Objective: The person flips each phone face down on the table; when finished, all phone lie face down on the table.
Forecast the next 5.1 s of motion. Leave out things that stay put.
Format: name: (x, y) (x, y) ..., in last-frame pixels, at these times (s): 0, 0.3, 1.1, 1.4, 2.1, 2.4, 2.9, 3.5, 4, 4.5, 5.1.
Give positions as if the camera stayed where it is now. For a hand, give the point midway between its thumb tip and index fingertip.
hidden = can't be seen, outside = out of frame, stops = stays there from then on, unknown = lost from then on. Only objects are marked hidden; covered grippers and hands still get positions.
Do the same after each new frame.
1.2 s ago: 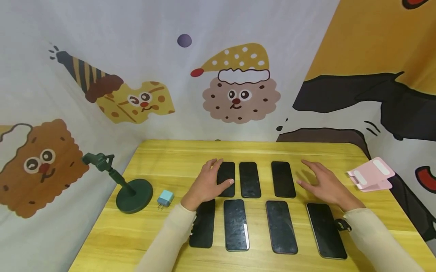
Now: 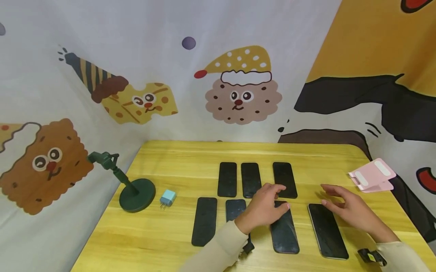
white smartphone: (328, 230) (328, 230) (326, 229) (324, 226) (321, 219) (326, 219) (329, 217) (326, 215) (323, 215) (322, 215) (320, 211)
left hand: (290, 198) (304, 208) (316, 218) (315, 215) (319, 210) (321, 212) (319, 214) (317, 213) (316, 209) (315, 208) (293, 200)
right hand: (322, 194) (325, 200) (332, 209) (331, 211) (320, 206) (321, 209) (333, 206) (332, 205) (330, 209) (331, 208) (310, 204)

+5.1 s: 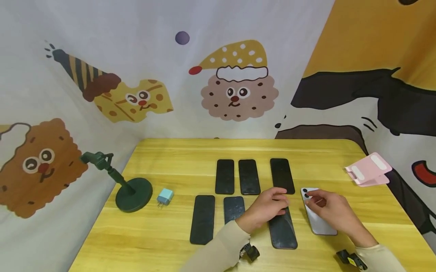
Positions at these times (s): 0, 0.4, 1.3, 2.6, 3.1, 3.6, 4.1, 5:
pink smartphone: (281, 225) (281, 225) (279, 219) (287, 215) (284, 209) (283, 211) (282, 219) (282, 216)
left hand: (290, 197) (270, 200) (265, 200) (279, 202) (276, 204) (273, 203) (277, 207) (274, 200)
right hand: (307, 200) (292, 204) (284, 208) (287, 203) (287, 197) (290, 202) (289, 209) (289, 206)

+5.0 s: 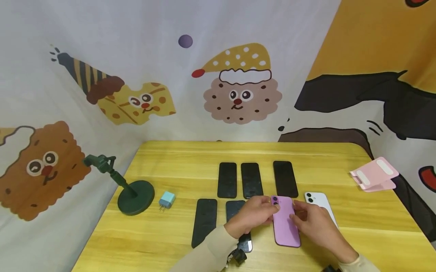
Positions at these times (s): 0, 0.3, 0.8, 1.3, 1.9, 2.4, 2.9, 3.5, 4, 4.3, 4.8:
pink smartphone: (285, 221) (285, 215) (284, 211) stops
teal smartphone: (238, 225) (238, 225) (238, 225) (238, 225) (238, 226) (238, 226) (240, 224) (247, 222) (256, 223) stops
left hand: (277, 204) (277, 201) (262, 200) (239, 200) (229, 206) (227, 206) (231, 205) (245, 206) (252, 215) (248, 214) (246, 211)
right hand: (292, 211) (292, 206) (281, 199) (261, 200) (246, 211) (247, 212) (247, 213) (249, 209) (256, 208) stops

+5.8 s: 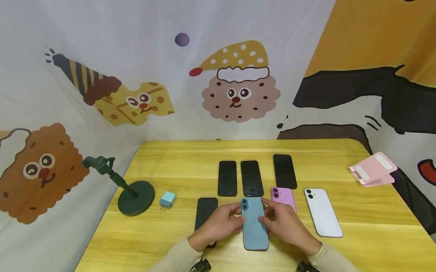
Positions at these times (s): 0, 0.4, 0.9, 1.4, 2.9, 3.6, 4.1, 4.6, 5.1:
teal smartphone: (254, 224) (254, 222) (254, 211) (254, 209) (252, 206) stops
black smartphone: (206, 216) (206, 216) (206, 216) (206, 216) (206, 216) (205, 220) (207, 217) (215, 217) (223, 217)
left hand: (246, 211) (245, 210) (246, 202) (246, 201) (196, 205) (197, 203) (200, 202) (215, 205) (222, 205)
right hand: (261, 210) (262, 214) (261, 207) (260, 204) (218, 205) (215, 213) (216, 213) (218, 207) (224, 206)

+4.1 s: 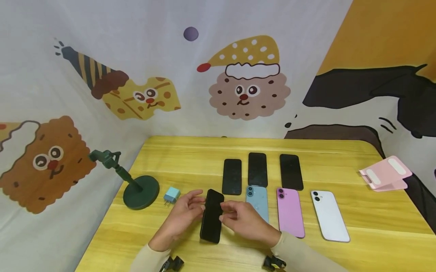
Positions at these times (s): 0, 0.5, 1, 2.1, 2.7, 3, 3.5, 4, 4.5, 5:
black smartphone: (212, 216) (220, 216) (229, 216) (228, 209) (225, 218) (225, 222) (226, 219) (229, 207) stops
left hand: (205, 199) (220, 203) (227, 204) (219, 199) (219, 207) (221, 210) (220, 206) (221, 195) (224, 193) (226, 176)
right hand: (221, 211) (223, 205) (228, 204) (233, 198) (234, 207) (232, 209) (234, 208) (236, 200) (238, 196) (237, 179)

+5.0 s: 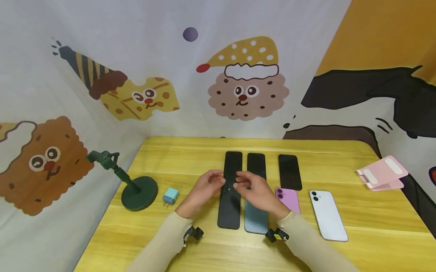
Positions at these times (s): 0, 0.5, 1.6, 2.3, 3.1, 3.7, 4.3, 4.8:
black smartphone: (233, 168) (233, 168) (227, 167) (229, 162) (236, 160) (233, 158) stops
left hand: (225, 176) (225, 166) (224, 162) (232, 159) (234, 162) (231, 159) (226, 158) (226, 160)
right hand: (236, 179) (241, 163) (236, 163) (235, 158) (241, 157) (239, 155) (241, 159) (241, 162)

